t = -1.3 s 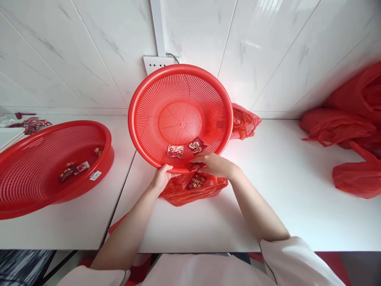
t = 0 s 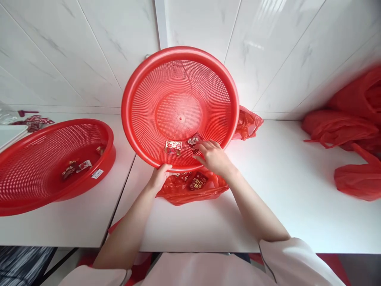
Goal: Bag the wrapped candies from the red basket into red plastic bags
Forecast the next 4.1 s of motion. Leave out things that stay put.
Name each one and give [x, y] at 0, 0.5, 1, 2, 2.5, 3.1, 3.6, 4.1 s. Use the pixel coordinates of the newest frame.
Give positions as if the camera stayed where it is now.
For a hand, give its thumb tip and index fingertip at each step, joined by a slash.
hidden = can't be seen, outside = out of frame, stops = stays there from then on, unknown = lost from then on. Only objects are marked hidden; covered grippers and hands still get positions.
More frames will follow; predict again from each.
red perforated plastic basket: [180, 111] [176, 112] [171, 109] [166, 108] [163, 106] [189, 110] [171, 104] [168, 106]
white and red wrapped candy: [173, 147] [173, 147] [173, 147] [192, 156] [200, 166] [200, 172] [201, 176] [201, 176]
crimson wrapped candy: [197, 152] [195, 154] [190, 167] [184, 182] stops
red candy with white pattern: hidden hidden hidden [176, 147] [176, 147] [188, 162] [196, 154] [199, 150]
left hand: [172, 165]/[176, 157] [169, 163]/[173, 155] [169, 162]/[175, 157] [167, 160]/[170, 156] [166, 160]/[168, 155] [175, 166]/[177, 162] [167, 162]/[169, 157] [166, 161]/[168, 157]
right hand: [195, 156]/[196, 150] [196, 160]/[196, 163] [194, 172]/[195, 169] [195, 157]/[191, 157] [203, 159]/[198, 157] [189, 174]/[183, 160] [200, 154]/[196, 152] [203, 150]/[200, 150]

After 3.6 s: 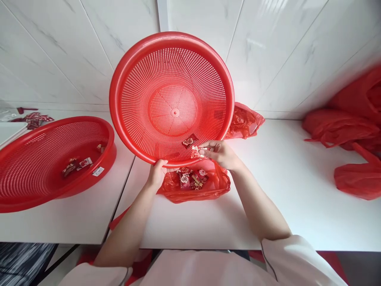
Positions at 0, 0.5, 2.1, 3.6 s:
red perforated plastic basket: [172, 102] [169, 104] [166, 110] [233, 63]
red candy with white pattern: [197, 152] [201, 148] [201, 181] hidden
right hand: [201, 152]/[197, 150] [205, 148]/[201, 148] [203, 158]/[195, 154] [246, 131]/[259, 120]

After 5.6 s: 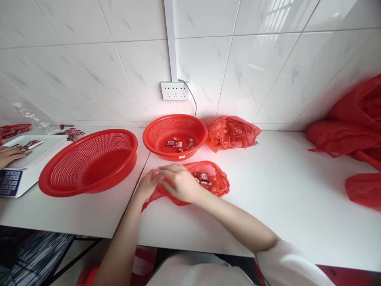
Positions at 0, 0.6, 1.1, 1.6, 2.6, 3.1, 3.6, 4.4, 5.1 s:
red plastic bag: [196, 183] [195, 173] [197, 179] [200, 168] [194, 159] [198, 156] [200, 166] [198, 161] [200, 177]
left hand: [160, 174]/[157, 177] [148, 164]/[148, 164] [195, 153]/[192, 132] [179, 152]/[185, 154] [182, 145]/[183, 149] [193, 150]/[201, 151] unknown
right hand: [162, 181]/[155, 177] [244, 146]/[242, 152] [198, 143]/[200, 152] [232, 130]/[231, 138] [207, 143]/[202, 141] [206, 147]/[205, 142] [206, 170]/[205, 167] [217, 132]/[217, 141] [195, 158]/[197, 162]

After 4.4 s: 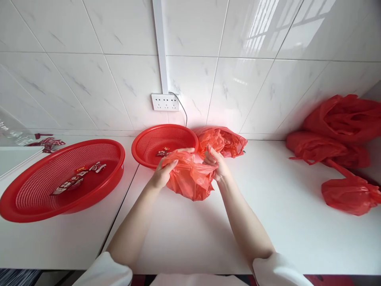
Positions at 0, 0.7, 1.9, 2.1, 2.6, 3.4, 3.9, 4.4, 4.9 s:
red plastic bag: [190, 176] [192, 186] [188, 181] [189, 173] [191, 179] [189, 173] [192, 179] [185, 182] [181, 178]
left hand: [179, 159]/[185, 163] [195, 186]/[194, 187] [185, 159]/[198, 158] [182, 155]/[192, 151] [188, 164]/[200, 161] [174, 155]/[184, 155] [178, 162]/[186, 161] [181, 163]/[179, 171] [174, 161]/[171, 170]
right hand: [208, 147]/[208, 155] [188, 174]/[189, 177] [216, 169]/[217, 180] [210, 190]/[213, 200] [197, 175]/[188, 157] [198, 169]/[200, 172] [193, 170]/[194, 173] [200, 164]/[200, 169] [216, 166]/[224, 175]

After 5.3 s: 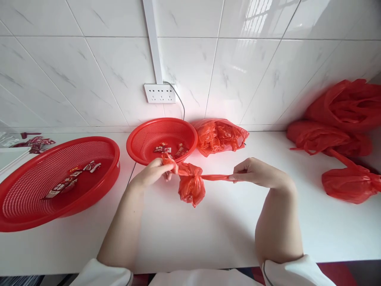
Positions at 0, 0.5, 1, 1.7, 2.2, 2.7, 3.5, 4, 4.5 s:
red plastic bag: [191, 185] [197, 184] [294, 177] [315, 174] stops
red plastic bag: hidden hidden hidden hidden [224, 153] [250, 200] [204, 202] [198, 196] [184, 197]
left hand: [175, 165]/[176, 172] [179, 165]/[181, 161] [183, 173]/[185, 171] [185, 176]/[188, 173] [225, 139]/[226, 147] [215, 129]/[220, 135] [204, 188]/[200, 184] [174, 194]/[172, 179] [167, 196]/[154, 178]
right hand: [230, 177]/[240, 185] [199, 182]/[194, 169] [295, 172]/[281, 165] [218, 143]/[218, 146] [216, 154]/[221, 160] [256, 197]/[275, 205] [256, 156]/[257, 163] [232, 189]/[251, 200] [197, 200]/[195, 194]

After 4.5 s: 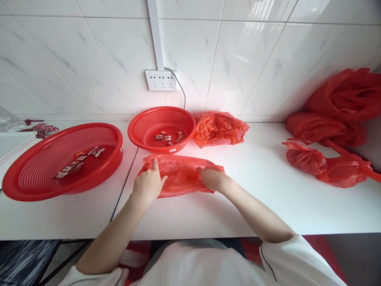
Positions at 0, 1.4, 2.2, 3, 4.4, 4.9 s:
red perforated basket with white sticker: [162, 130] [162, 130] [162, 130] [162, 129] [175, 115] [180, 121]
left hand: [166, 176]/[154, 160] [173, 190]/[178, 163] [179, 184]/[180, 167] [165, 152]/[169, 150] [160, 160]/[164, 155] [161, 162]/[166, 156]
right hand: [194, 181]/[192, 175] [201, 185]/[195, 159] [193, 186]/[188, 167] [191, 149]/[185, 148] [189, 169]/[183, 161] [189, 162]/[187, 155]

